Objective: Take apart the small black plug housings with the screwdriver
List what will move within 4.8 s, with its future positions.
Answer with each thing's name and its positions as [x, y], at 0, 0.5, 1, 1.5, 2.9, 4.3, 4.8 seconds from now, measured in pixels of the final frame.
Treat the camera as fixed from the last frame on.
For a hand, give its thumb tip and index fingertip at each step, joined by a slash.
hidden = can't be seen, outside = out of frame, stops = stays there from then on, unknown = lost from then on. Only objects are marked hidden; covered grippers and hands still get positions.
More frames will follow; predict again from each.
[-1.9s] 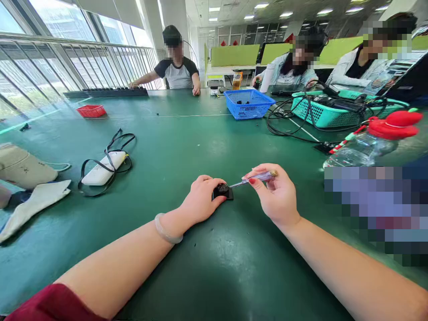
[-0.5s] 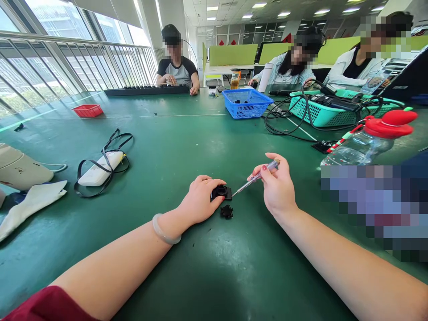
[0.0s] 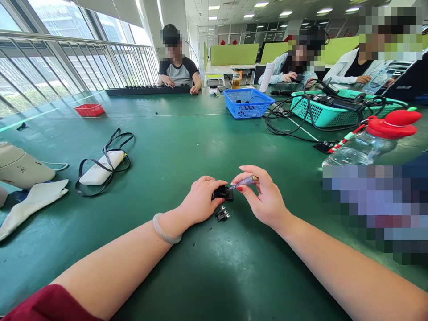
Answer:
clear-handled screwdriver: [245, 182] [249, 182] [251, 177] [255, 188] [246, 186] [264, 168] [259, 170]
small black plug housing: [223, 193] [223, 193] [223, 194] [223, 193] [224, 194] hidden [198, 217]
left hand: [221, 200]/[228, 185] [221, 199]/[227, 184] [221, 199]/[228, 185] [223, 200]/[228, 186] [224, 200]/[229, 187] [238, 218]/[235, 194] [196, 222]/[203, 219]
right hand: [239, 184]/[240, 169] [243, 184]/[246, 167] [248, 176]/[251, 161] [250, 192]/[258, 175] [245, 190]/[244, 174] [265, 164]/[274, 151] [260, 165]/[267, 152]

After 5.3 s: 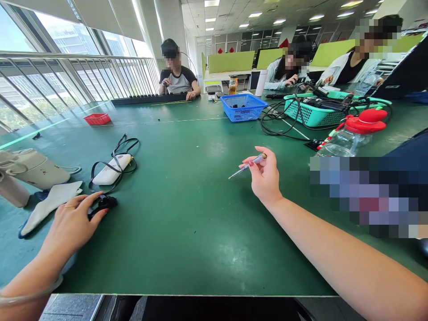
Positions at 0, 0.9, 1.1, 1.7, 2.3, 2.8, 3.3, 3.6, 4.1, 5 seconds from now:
clear-handled screwdriver: [249, 165] [247, 166] [247, 167] [247, 166] [246, 167] [245, 167] [245, 168] [245, 167] [237, 173] [252, 168]
small black plug housing: [107, 202] [108, 203] [108, 203] [110, 204] [107, 209] [105, 209] [105, 205] [104, 208] [218, 197] [223, 197]
black plug insert with metal terminals: hidden [100, 201] hidden hidden hidden [97, 203] hidden hidden hidden [223, 195]
left hand: [104, 202]/[105, 192] [92, 200]/[91, 200] [101, 193]/[102, 196] [110, 193]/[103, 199] [105, 191]/[95, 201] [92, 205]/[90, 209] [106, 209]/[112, 198] [109, 209]/[110, 204] [221, 205]/[222, 195] [225, 202]/[225, 191]
right hand: [250, 161]/[254, 150] [248, 161]/[252, 150] [248, 162]/[252, 151] [247, 162]/[251, 151] [246, 162]/[250, 152] [245, 163]/[248, 152] [245, 163]/[249, 152] [245, 163]/[249, 151] [235, 173]/[237, 155] [251, 165]/[258, 149]

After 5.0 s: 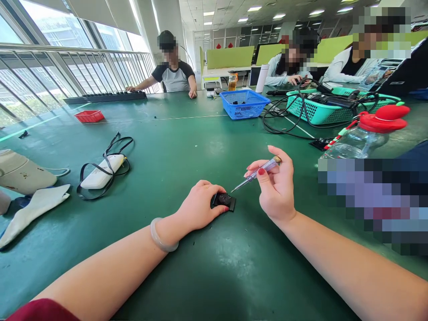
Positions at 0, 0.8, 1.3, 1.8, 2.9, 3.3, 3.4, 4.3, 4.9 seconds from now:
clear-handled screwdriver: [258, 172] [252, 172] [250, 172] [251, 171] [249, 172] [248, 173] [248, 172] [249, 171] [246, 173]
right hand: [257, 169]/[265, 150] [254, 166]/[258, 148] [250, 161]/[258, 149] [250, 164]/[260, 151] [248, 163]/[256, 148] [248, 163]/[255, 149] [246, 163]/[255, 149] [247, 164]/[256, 147] [246, 164]/[254, 150]

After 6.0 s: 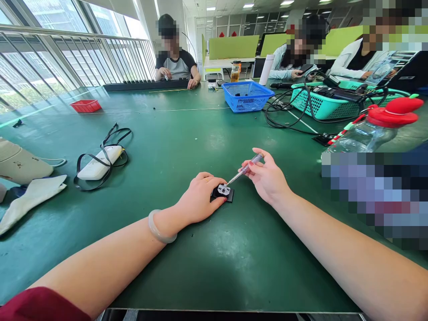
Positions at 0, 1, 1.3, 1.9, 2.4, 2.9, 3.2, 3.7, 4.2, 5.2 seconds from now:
clear-handled screwdriver: [245, 169] [241, 172] [248, 167] [231, 189] [234, 186] [244, 183] [242, 175] [255, 165] [258, 162] [255, 162]
small black plug housing: [223, 193] [222, 187] [223, 187] [218, 188] [219, 188] [223, 187] [224, 185] [222, 187] [223, 195] [94, 210]
black plug insert with metal terminals: [224, 190] [224, 203] [224, 203] [224, 203] [224, 203] [224, 203] [224, 203] [224, 203] [228, 205] hidden
left hand: [224, 198]/[227, 187] [217, 194]/[224, 181] [217, 193]/[224, 179] [220, 194]/[223, 183] [221, 195]/[224, 184] [222, 195]/[226, 184] [218, 189]/[228, 178] [211, 181]/[213, 178] [235, 210]/[236, 183] [98, 208]/[105, 201]
right hand: [247, 162]/[253, 151] [237, 176]/[240, 157] [244, 169]/[249, 152] [234, 190]/[225, 184] [233, 188]/[229, 180] [241, 186]/[237, 176] [241, 178]/[244, 161] [251, 167]/[261, 148] [255, 162]/[269, 142] [253, 159]/[263, 141]

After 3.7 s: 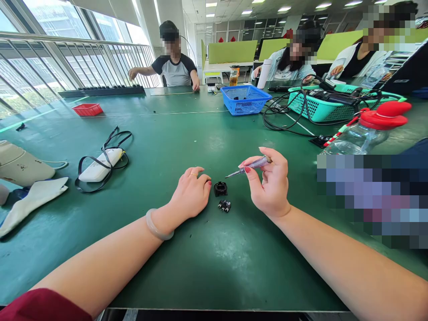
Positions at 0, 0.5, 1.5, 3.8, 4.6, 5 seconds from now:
clear-handled screwdriver: [251, 167] [254, 164] [251, 163] [242, 170] stops
small black plug housing: [221, 188] [222, 196] [95, 211] [68, 216] [64, 210] [69, 206]
left hand: [210, 182]/[212, 179] [233, 211]/[234, 184] [99, 209]/[105, 202] unknown
right hand: [247, 169]/[257, 150] [252, 163]/[265, 144] [250, 161]/[259, 143] [243, 166]/[247, 149] stops

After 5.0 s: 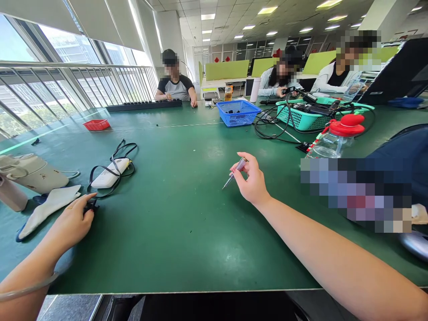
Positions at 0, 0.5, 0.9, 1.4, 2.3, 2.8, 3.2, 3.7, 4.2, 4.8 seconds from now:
small black plug housing: [91, 205] [91, 206] [204, 192] [215, 187] stops
left hand: [93, 208]/[93, 193] [98, 204]/[93, 201] [201, 195]/[214, 186] [215, 193]/[219, 177] [217, 195]/[219, 187] stops
right hand: [234, 170]/[236, 156] [235, 170]/[236, 155] [229, 177]/[226, 163] [232, 172]/[234, 157] [234, 175]/[235, 161] [236, 170]/[239, 156] [239, 161]/[245, 151] [239, 162]/[245, 152] [238, 163]/[245, 153] [237, 160]/[246, 157]

